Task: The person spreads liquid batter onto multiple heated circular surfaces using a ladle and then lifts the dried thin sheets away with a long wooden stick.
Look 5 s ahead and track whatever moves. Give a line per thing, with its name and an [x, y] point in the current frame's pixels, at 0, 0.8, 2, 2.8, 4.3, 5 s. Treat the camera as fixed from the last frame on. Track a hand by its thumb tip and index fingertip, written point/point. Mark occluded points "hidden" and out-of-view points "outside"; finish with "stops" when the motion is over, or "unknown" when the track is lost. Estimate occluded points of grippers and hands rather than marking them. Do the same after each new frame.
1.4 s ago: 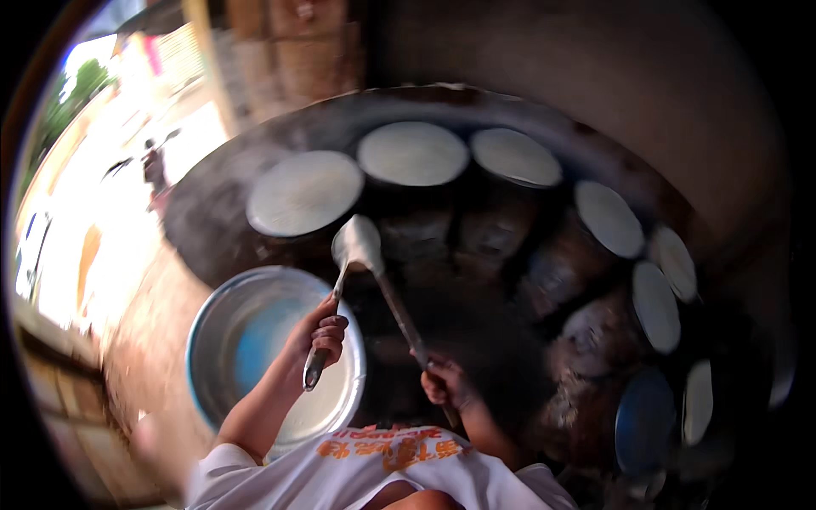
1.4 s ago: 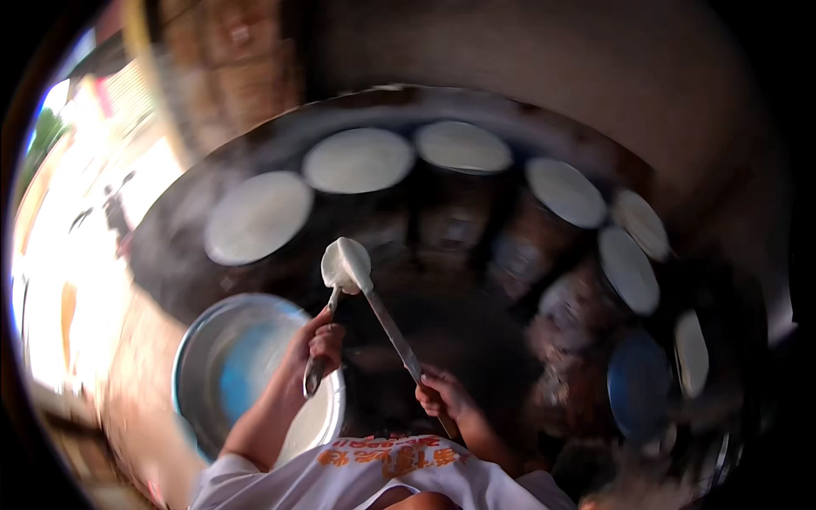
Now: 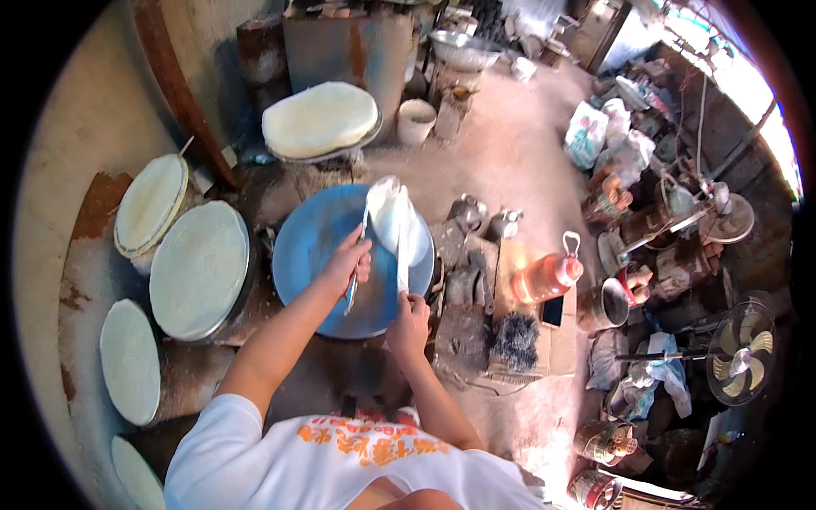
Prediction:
metal ladle: [366, 222] [305, 227] [275, 287] [337, 333] [191, 340] [246, 326]
long flat wooden stick: [403, 255] [401, 246] [337, 256] [333, 249] [349, 326] [387, 305]
left hand: [368, 243]/[363, 226] [304, 271]/[301, 250] [306, 330]/[283, 311] [354, 394]/[332, 365] [224, 408]/[205, 369] [269, 395]/[248, 355]
right hand: [408, 316]/[408, 295] [405, 303]/[401, 285] [391, 268]/[378, 263] [396, 260]/[382, 254] [341, 360]/[349, 351] [393, 344]/[388, 334]

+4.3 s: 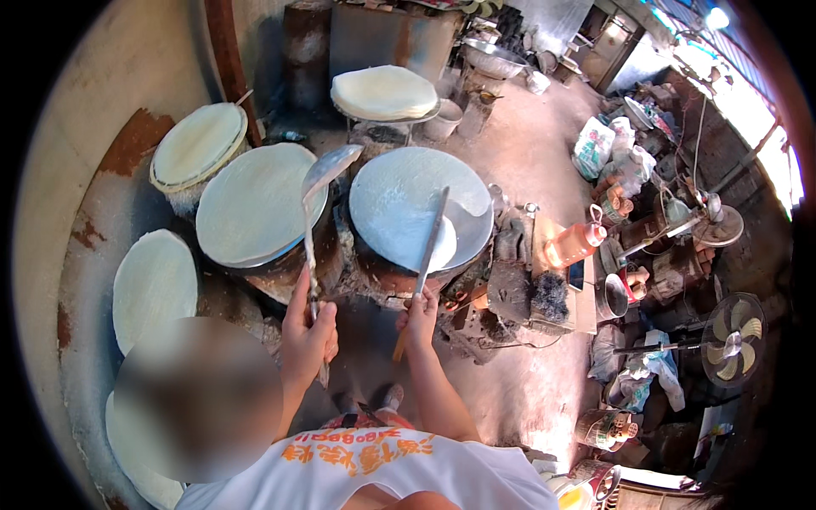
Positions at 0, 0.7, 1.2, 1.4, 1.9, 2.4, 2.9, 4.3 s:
metal ladle: [309, 229] [372, 223] [401, 203] [417, 199] [451, 190] [445, 181] [434, 218] hidden
long flat wooden stick: [427, 261] [457, 248] [443, 294] [477, 240] [465, 207] [477, 229] [454, 266] [275, 505]
left hand: [333, 306]/[310, 268] [384, 294]/[362, 256] [416, 267]/[397, 234] [427, 257]/[409, 226] [461, 237]/[441, 209] [445, 192]/[442, 189] [446, 226]/[441, 225] outside
right hand: [416, 293]/[423, 287] [461, 283]/[454, 277] [472, 298]/[465, 288] [501, 282]/[494, 274] [489, 244]/[483, 231] [503, 273]/[502, 257] [461, 302]/[460, 291] [319, 470]/[301, 464]

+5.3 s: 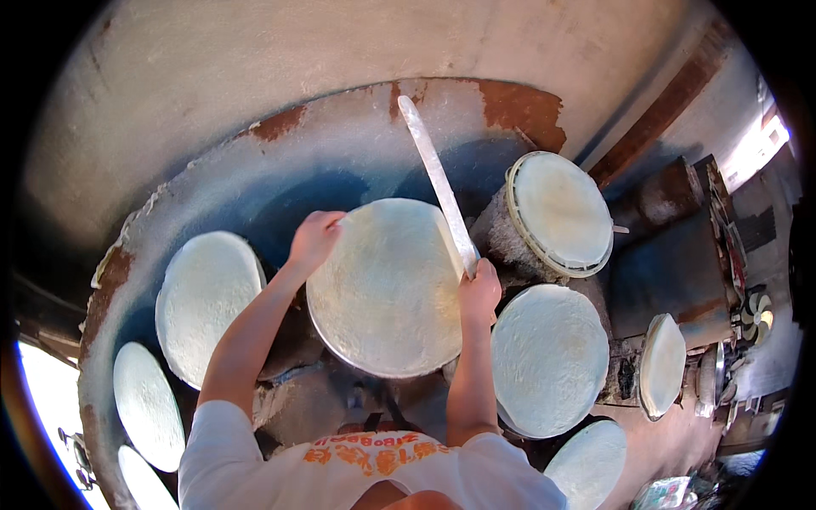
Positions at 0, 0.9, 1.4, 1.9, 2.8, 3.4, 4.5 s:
long flat wooden stick: [440, 189] [576, 232] [663, 309] [609, 302] [695, 379] [219, 205] [241, 205]
thin round pancake sheet: [388, 287] [401, 298] [545, 351] [532, 360] [551, 453] [203, 316] [184, 327]
thin round pancake sheet: [549, 360] [549, 360] [549, 360] [551, 388] [548, 456] [217, 315] [205, 329]
thin round pancake sheet: [204, 301] [204, 301] [204, 301] [204, 301] [204, 301] hidden [193, 332]
left hand: [339, 227]/[342, 211] [334, 232]/[327, 226] [570, 267]/[565, 256] [551, 292]/[547, 286] [530, 486]/[555, 473] [158, 273]/[157, 271] [132, 319]/[126, 315]
right hand: [468, 270]/[476, 269] [488, 311]/[501, 322] [599, 374]/[606, 380] [593, 360]/[602, 356] [608, 422]/[607, 416] [246, 266]/[257, 258] [242, 284]/[245, 258]

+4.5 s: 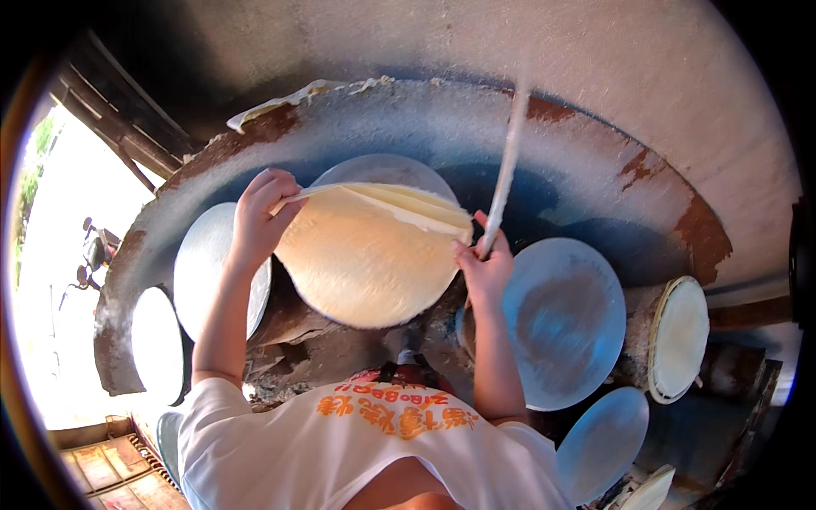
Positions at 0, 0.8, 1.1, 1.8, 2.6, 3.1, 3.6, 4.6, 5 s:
metal ladle: hidden hidden hidden hidden [228, 437] [212, 445] [213, 442] [146, 497] [183, 501]
long flat wooden stick: [505, 172] hidden outside outside [207, 449] [204, 442] [185, 449] [142, 464] [228, 488]
thin round pancake sheet: [370, 252] [645, 509] outside [645, 505] stops
thin round pancake sheet: [370, 255] outside outside hidden hidden hidden hidden hidden hidden
thin round pancake sheet: [370, 259] outside outside hidden hidden hidden hidden hidden hidden
left hand: [299, 204]/[293, 194] [686, 509]/[692, 501] outside [600, 491]/[615, 493] [233, 430]/[232, 427] [225, 449]/[214, 444] [221, 444]/[221, 446] [160, 509]/[153, 502] outside/[189, 501]
right hand: [456, 245]/[474, 222] outside outside outside [240, 453]/[226, 446] [216, 441]/[215, 435] [238, 469]/[234, 461] [204, 503]/[196, 490] outside

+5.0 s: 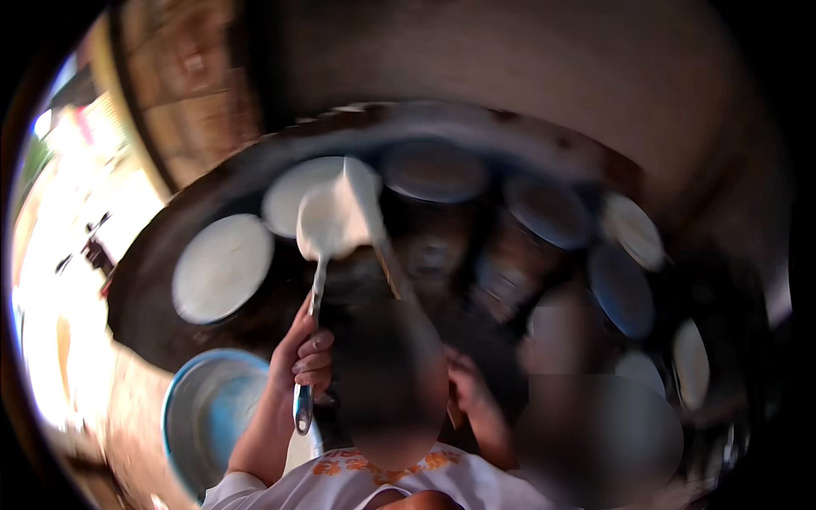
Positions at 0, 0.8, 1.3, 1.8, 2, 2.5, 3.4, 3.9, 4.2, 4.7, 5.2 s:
metal ladle: [319, 274] [653, 311] [649, 303] [641, 272] [633, 269] [615, 251] [608, 257] [599, 259] [596, 269] [587, 260] [608, 269]
long flat wooden stick: [386, 261] [623, 355] [636, 337] [648, 319] [643, 314] [639, 295] [633, 293] [628, 290] [626, 285] [630, 303] [624, 325]
left hand: [305, 319]/[317, 289] [644, 316]/[647, 318] [627, 302]/[642, 302] [621, 272]/[635, 270] [611, 271]/[625, 268] [593, 260]/[604, 253] [595, 278]/[599, 264] [585, 282]/[590, 267] [582, 287]/[583, 273] [574, 285]/[575, 271] [594, 286]/[597, 272]
right hand: [439, 361]/[424, 342] [597, 364]/[606, 363] [602, 343]/[616, 342] [622, 339]/[633, 334] [616, 328]/[624, 325] [627, 322]/[633, 314] [634, 319]/[636, 309] [637, 327]/[637, 318] [635, 327]/[635, 315] [646, 346]/[644, 334] [629, 369]/[630, 354]

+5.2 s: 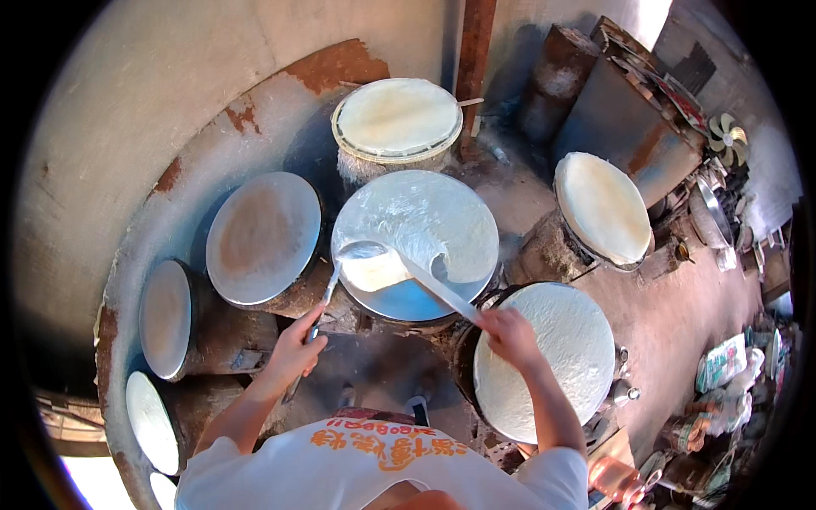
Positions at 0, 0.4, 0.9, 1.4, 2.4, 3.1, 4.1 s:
metal ladle: [333, 283] [254, 242] [262, 251] [328, 252] [367, 304] [250, 218] [253, 204]
long flat wooden stick: [440, 289] [345, 269] [411, 293] [409, 274] [409, 317] [411, 296] [292, 212]
left hand: [326, 343]/[322, 306] [245, 289]/[263, 258] [248, 290]/[258, 270] [306, 291]/[323, 259] [378, 317]/[372, 319] [249, 214]/[244, 225] [257, 229]/[254, 206]
right hand: [494, 336]/[480, 321] [334, 291]/[340, 288] [394, 321]/[402, 312] [426, 334]/[432, 320] [398, 359]/[407, 347] [394, 356]/[406, 345] [311, 268]/[306, 249]

